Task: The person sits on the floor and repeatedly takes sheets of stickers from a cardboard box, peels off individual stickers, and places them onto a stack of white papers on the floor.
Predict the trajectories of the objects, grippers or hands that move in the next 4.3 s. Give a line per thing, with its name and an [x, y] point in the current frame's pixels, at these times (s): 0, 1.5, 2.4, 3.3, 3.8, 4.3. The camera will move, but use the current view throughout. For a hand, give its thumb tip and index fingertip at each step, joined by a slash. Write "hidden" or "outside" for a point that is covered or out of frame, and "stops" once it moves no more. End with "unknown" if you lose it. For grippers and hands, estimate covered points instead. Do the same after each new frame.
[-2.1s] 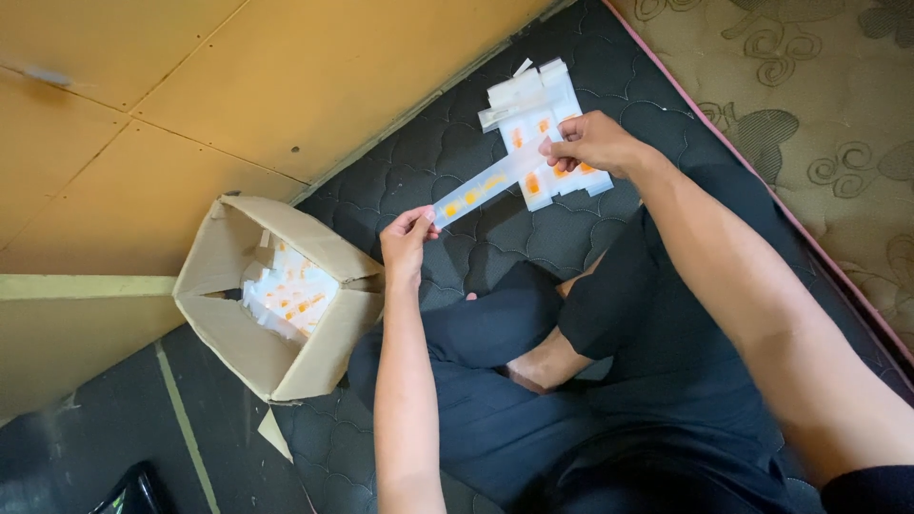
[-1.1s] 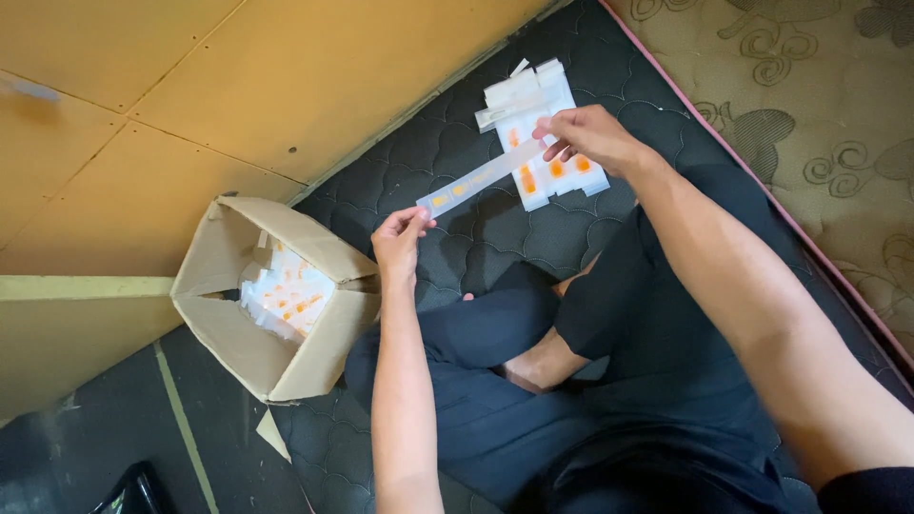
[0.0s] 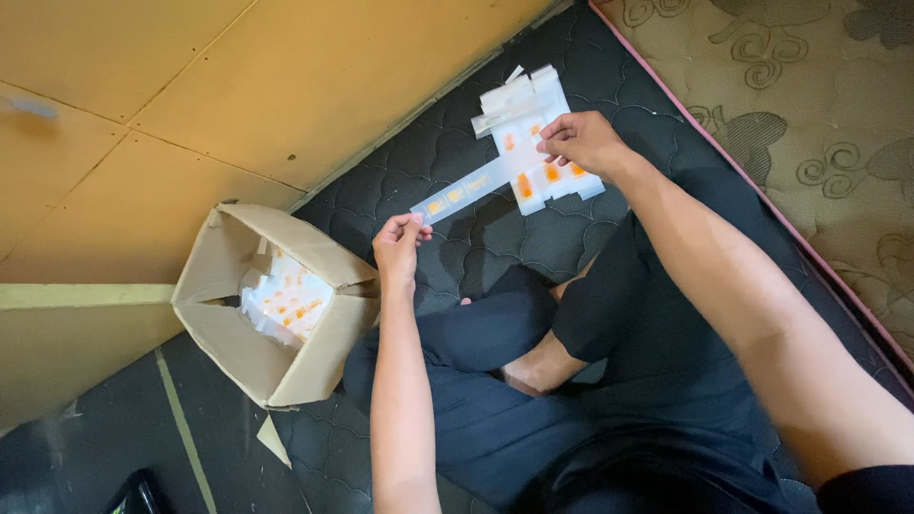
left hand: [419, 220]/[422, 215] [418, 220]/[422, 216] [416, 213]/[422, 218] [427, 222]/[419, 206] [436, 227]/[424, 209] [419, 217]/[419, 212]
right hand: [547, 151]/[541, 140] [548, 150]/[541, 142] [548, 151]/[540, 147] [549, 150]/[539, 148] [547, 155]/[541, 150] [541, 182]/[528, 171]

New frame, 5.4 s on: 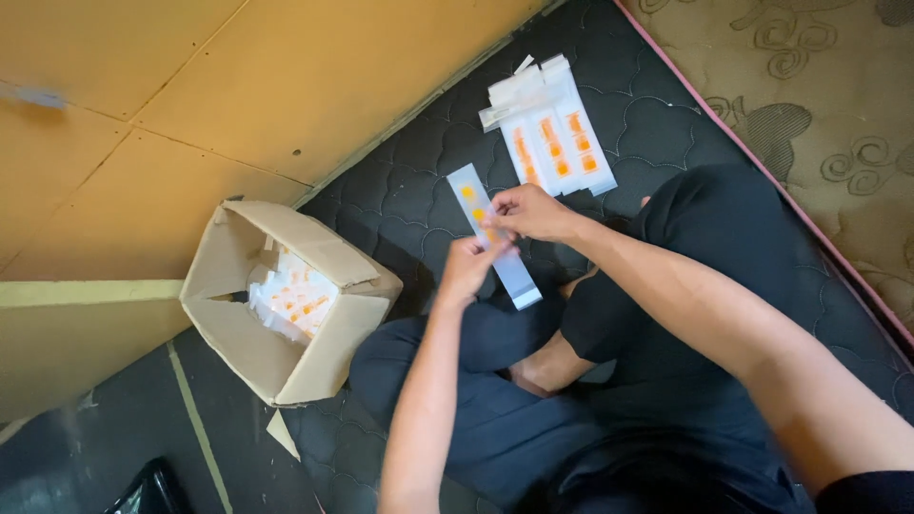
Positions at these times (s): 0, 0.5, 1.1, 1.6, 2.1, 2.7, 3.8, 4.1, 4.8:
translucent strip with orange print: [493, 237] [494, 224] [499, 225] [506, 226] [506, 224] [509, 222] [456, 168] [461, 184] [460, 188]
left hand: [510, 241]/[510, 244] [524, 237]/[545, 246] [540, 250]/[556, 258] [546, 258]/[557, 273] [547, 258]/[556, 272] [547, 256]/[555, 271] [430, 207]/[427, 198] [419, 209]/[418, 204] [416, 213]/[414, 207]
right hand: [490, 225]/[489, 223] [468, 192]/[472, 193] [471, 176]/[469, 176] [479, 169]/[476, 169] [480, 165]/[476, 165] [481, 155]/[477, 151] [511, 115]/[512, 111] [529, 153]/[516, 139] [527, 157]/[519, 154]

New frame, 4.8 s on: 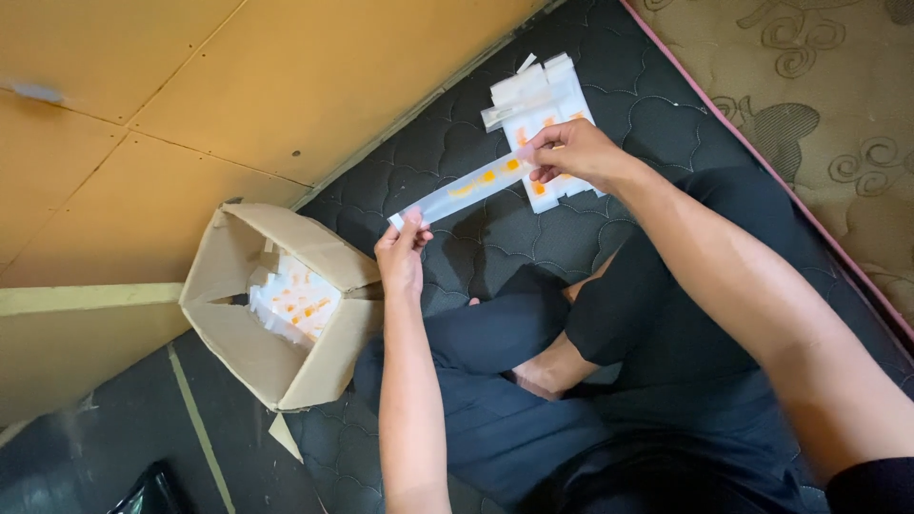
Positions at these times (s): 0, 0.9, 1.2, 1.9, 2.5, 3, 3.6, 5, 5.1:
translucent strip with orange print: [463, 191] [477, 209] [475, 227] [471, 210] [468, 213] [472, 211] [472, 210] [569, 88] [567, 73]
left hand: [419, 216]/[416, 211] [428, 220]/[426, 215] [447, 218]/[447, 214] [469, 190]/[478, 186] [443, 165]/[462, 162] [445, 146]/[468, 141] [445, 146]/[467, 142] [520, 150]/[518, 145] [525, 147]/[520, 122]
right hand: [531, 161]/[523, 156] [531, 207]/[525, 203] [517, 240]/[518, 245] [500, 240]/[492, 261] [503, 252]/[487, 259] [501, 263]/[489, 268] [504, 263]/[492, 262] [576, 86]/[570, 56] [572, 81]/[571, 52]

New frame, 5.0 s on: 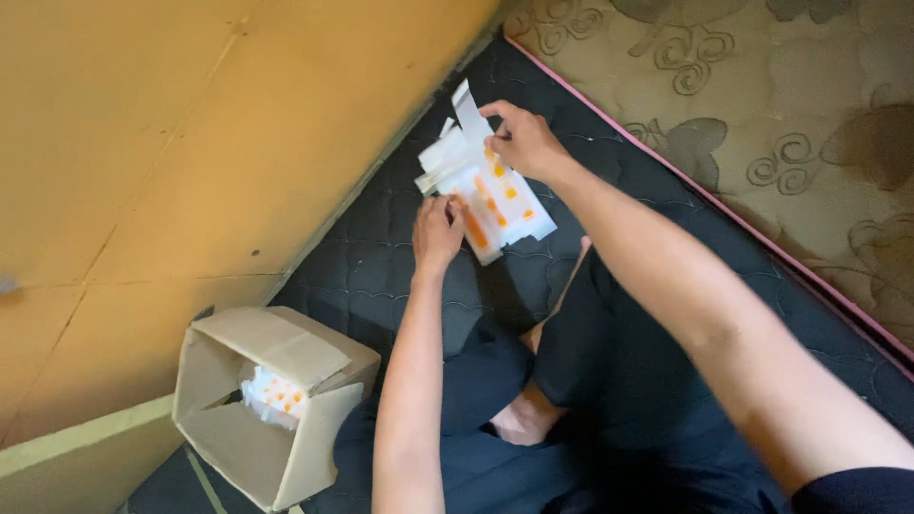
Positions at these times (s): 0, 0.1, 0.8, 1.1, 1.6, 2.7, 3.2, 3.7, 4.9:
translucent strip with orange print: [484, 146] [480, 131] [501, 134] [513, 154] [504, 163] [503, 167] [503, 167] [512, 186] [512, 186]
left hand: [457, 207]/[456, 200] [464, 200]/[454, 178] [462, 171]/[460, 155] [467, 176]/[460, 153] [462, 170]/[459, 152] [463, 171]/[462, 152] [469, 169]/[463, 141] [444, 204]/[432, 176] [329, 379]/[320, 367]
right hand: [491, 140]/[479, 115] [487, 136]/[480, 110] [501, 139]/[495, 121] [519, 152]/[516, 134] [507, 153]/[498, 133] [505, 166]/[509, 157] [504, 165]/[508, 158] [504, 150]/[512, 139] [288, 397]/[284, 382]

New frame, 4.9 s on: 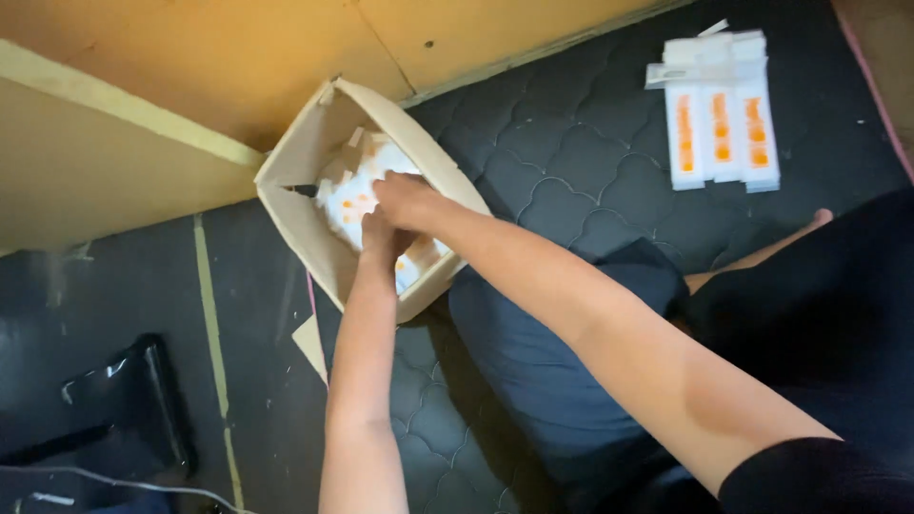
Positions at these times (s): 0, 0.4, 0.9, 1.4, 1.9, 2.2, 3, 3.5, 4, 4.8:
translucent strip with orange print: hidden hidden hidden [360, 199] [393, 164] [471, 136] [673, 111] [681, 133] [668, 133] [663, 136]
left hand: [409, 222]/[403, 206] [414, 229]/[414, 211] [416, 223]/[416, 218] [369, 209]/[373, 206] [369, 204]/[375, 201] [428, 179]/[429, 176] [585, 129]/[586, 129] [602, 158]/[596, 153] [597, 154]/[591, 147] [586, 152]/[583, 151]
right hand: [378, 211]/[376, 196] [430, 223]/[431, 215] [422, 212]/[427, 211] [383, 193]/[381, 186] [429, 126]/[425, 124] [527, 99]/[521, 95] [771, 89]/[774, 86] [768, 97]/[757, 107] [746, 100]/[742, 111] [745, 102]/[741, 112]

